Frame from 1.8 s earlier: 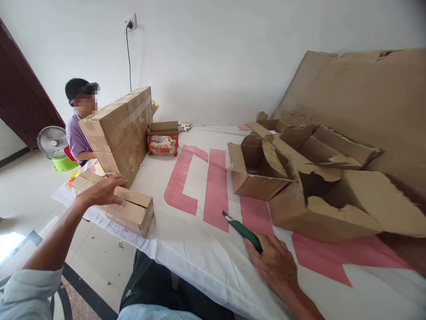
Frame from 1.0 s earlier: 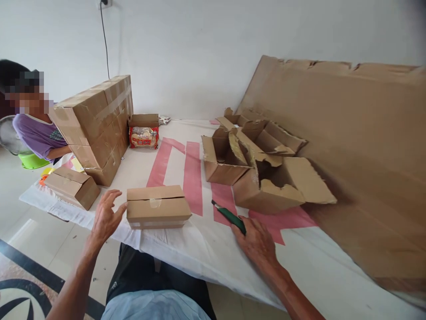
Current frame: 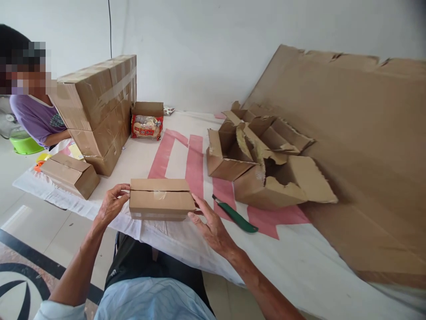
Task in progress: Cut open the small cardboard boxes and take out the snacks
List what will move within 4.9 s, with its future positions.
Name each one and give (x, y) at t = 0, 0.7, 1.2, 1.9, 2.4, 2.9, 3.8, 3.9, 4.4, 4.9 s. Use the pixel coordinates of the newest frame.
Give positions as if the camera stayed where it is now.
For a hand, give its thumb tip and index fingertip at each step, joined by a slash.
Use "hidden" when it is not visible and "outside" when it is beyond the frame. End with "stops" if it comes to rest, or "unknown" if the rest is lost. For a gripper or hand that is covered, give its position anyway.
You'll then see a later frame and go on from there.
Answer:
green utility knife: (235, 216) (234, 202) (177, 181) (176, 181) (172, 181) (200, 180) (241, 218) stops
left hand: (132, 195)/(132, 192) (136, 193)/(135, 192) (138, 195)/(136, 192) (138, 195)/(137, 191) (138, 194)/(136, 190) (138, 193)/(136, 189) (132, 196)/(136, 206) (134, 197)/(135, 209) (137, 209)/(141, 185) (144, 199)/(143, 181)
right hand: (191, 210)/(190, 193) (242, 208)/(236, 207) (183, 181)/(185, 187) (182, 181)/(184, 186) (178, 179)/(184, 184) (209, 178)/(214, 185) (215, 213)/(212, 202) (206, 214)/(203, 201) (202, 215)/(198, 216) (202, 214)/(198, 211)

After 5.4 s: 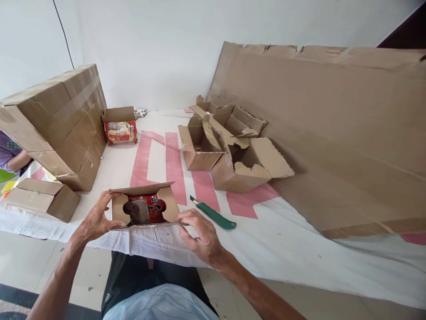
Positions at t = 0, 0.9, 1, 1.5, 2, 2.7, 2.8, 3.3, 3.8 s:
small cardboard box: (144, 208) (144, 212) (144, 213) (144, 214) (148, 220) (149, 214) (149, 214) (144, 210) (142, 208)
red snack packet with dark contents: (145, 210) (145, 210) (145, 210) (145, 210) (145, 210) (145, 210) (145, 210) (134, 214) (133, 214)
left hand: (127, 222)/(123, 196) (129, 239)/(127, 198) (131, 242)/(128, 196) (136, 226)/(128, 195) (136, 225)/(132, 200) (125, 217)/(120, 195) (123, 216)/(118, 193) (121, 217)/(116, 192) (128, 222)/(114, 193)
right hand: (181, 223)/(179, 227) (172, 225)/(173, 235) (173, 225)/(173, 235) (167, 240)/(168, 233) (155, 216)/(157, 222) (172, 199)/(173, 205) (167, 200)/(168, 204) (158, 204)/(156, 200) (151, 196)/(153, 200)

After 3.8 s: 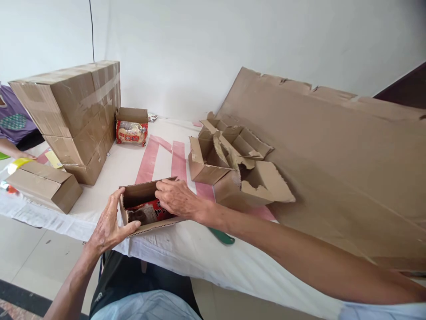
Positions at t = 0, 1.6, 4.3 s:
red snack packet with dark contents: (149, 212) (141, 128) (148, 150)
left hand: (136, 220)/(125, 188) (139, 152)/(136, 150) (143, 166)/(141, 165)
right hand: (160, 197)/(161, 202) (148, 146)/(147, 149) (160, 166)/(157, 161)

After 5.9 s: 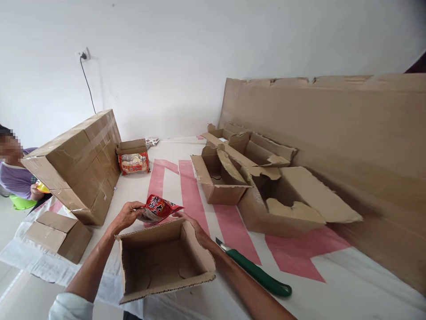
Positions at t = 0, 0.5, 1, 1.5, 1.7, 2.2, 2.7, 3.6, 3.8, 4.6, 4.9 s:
small cardboard box: (165, 261) (165, 261) (160, 256) (153, 250) (151, 252) (148, 251) (156, 252) (141, 238) stops
red snack packet with dark contents: (160, 209) (168, 208) (168, 207) (169, 206) (170, 206) (172, 203) (175, 206) (176, 201) (177, 202) (175, 206) (174, 205)
left hand: (147, 212)/(149, 213) (138, 214)/(140, 207) (132, 238)/(131, 224) (133, 225)/(132, 228) (131, 227)/(129, 227) (136, 224)/(135, 218) (158, 295)/(160, 259) (134, 223)/(134, 214) (134, 173)/(135, 166) (134, 156)/(134, 154) (130, 157)/(130, 152)

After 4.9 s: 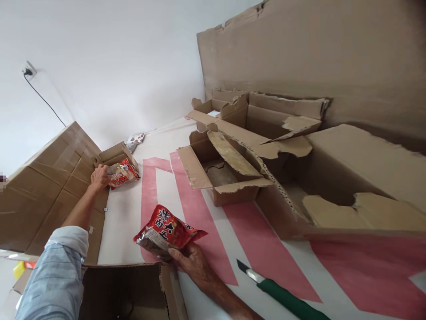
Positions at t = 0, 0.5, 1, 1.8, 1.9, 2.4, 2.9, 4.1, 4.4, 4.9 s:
small cardboard box: (131, 292) (131, 292) (131, 292) (131, 292) (131, 292) (131, 292) (131, 292) (131, 292) (121, 290) (114, 191)
red snack packet with dark contents: (166, 233) (166, 233) (166, 234) (167, 232) (167, 231) (168, 227) (168, 229) (167, 229) (175, 227) (174, 223)
red and cream snack packet: (122, 173) (120, 174) (123, 177) (121, 177) (122, 178) (116, 205) (123, 198) (109, 185) (109, 185) hidden
left hand: (109, 175)/(109, 169) (109, 179)/(111, 170) (114, 178)/(114, 174) (116, 175)/(115, 168) (119, 185)/(119, 178) outside/(124, 319) (123, 223)/(123, 202) (107, 231)/(105, 223) (115, 319)/(119, 314) (112, 192)/(110, 187)
right hand: (168, 247)/(162, 240) (167, 248)/(161, 239) (167, 248)/(161, 240) (168, 247)/(164, 241) (169, 247)/(164, 240) (170, 247)/(165, 236) (169, 247)/(165, 238) (170, 245)/(165, 235) (173, 244)/(171, 232) (172, 240)/(169, 227)

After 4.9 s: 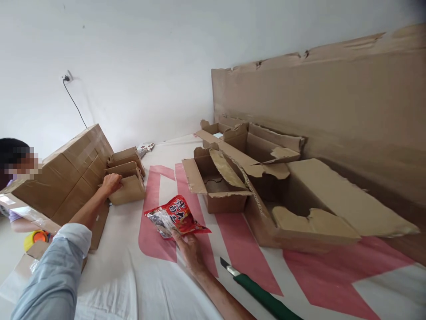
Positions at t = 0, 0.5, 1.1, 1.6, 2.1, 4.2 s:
green utility knife: (260, 293) (260, 293) (260, 293) (260, 293) (260, 293) (258, 285)
red snack packet with dark contents: (174, 218) (168, 226) (132, 200) (129, 191) (132, 187) (127, 191)
left hand: (123, 186)/(121, 182) (150, 238)/(149, 221) (132, 209)/(131, 199) (130, 199)/(131, 191) (139, 192)/(135, 187) unknown
right hand: (170, 228)/(168, 222) (163, 241)/(157, 231) (159, 247)/(156, 243) (159, 246)/(156, 246) (162, 251)/(161, 249) (268, 314)/(260, 289)

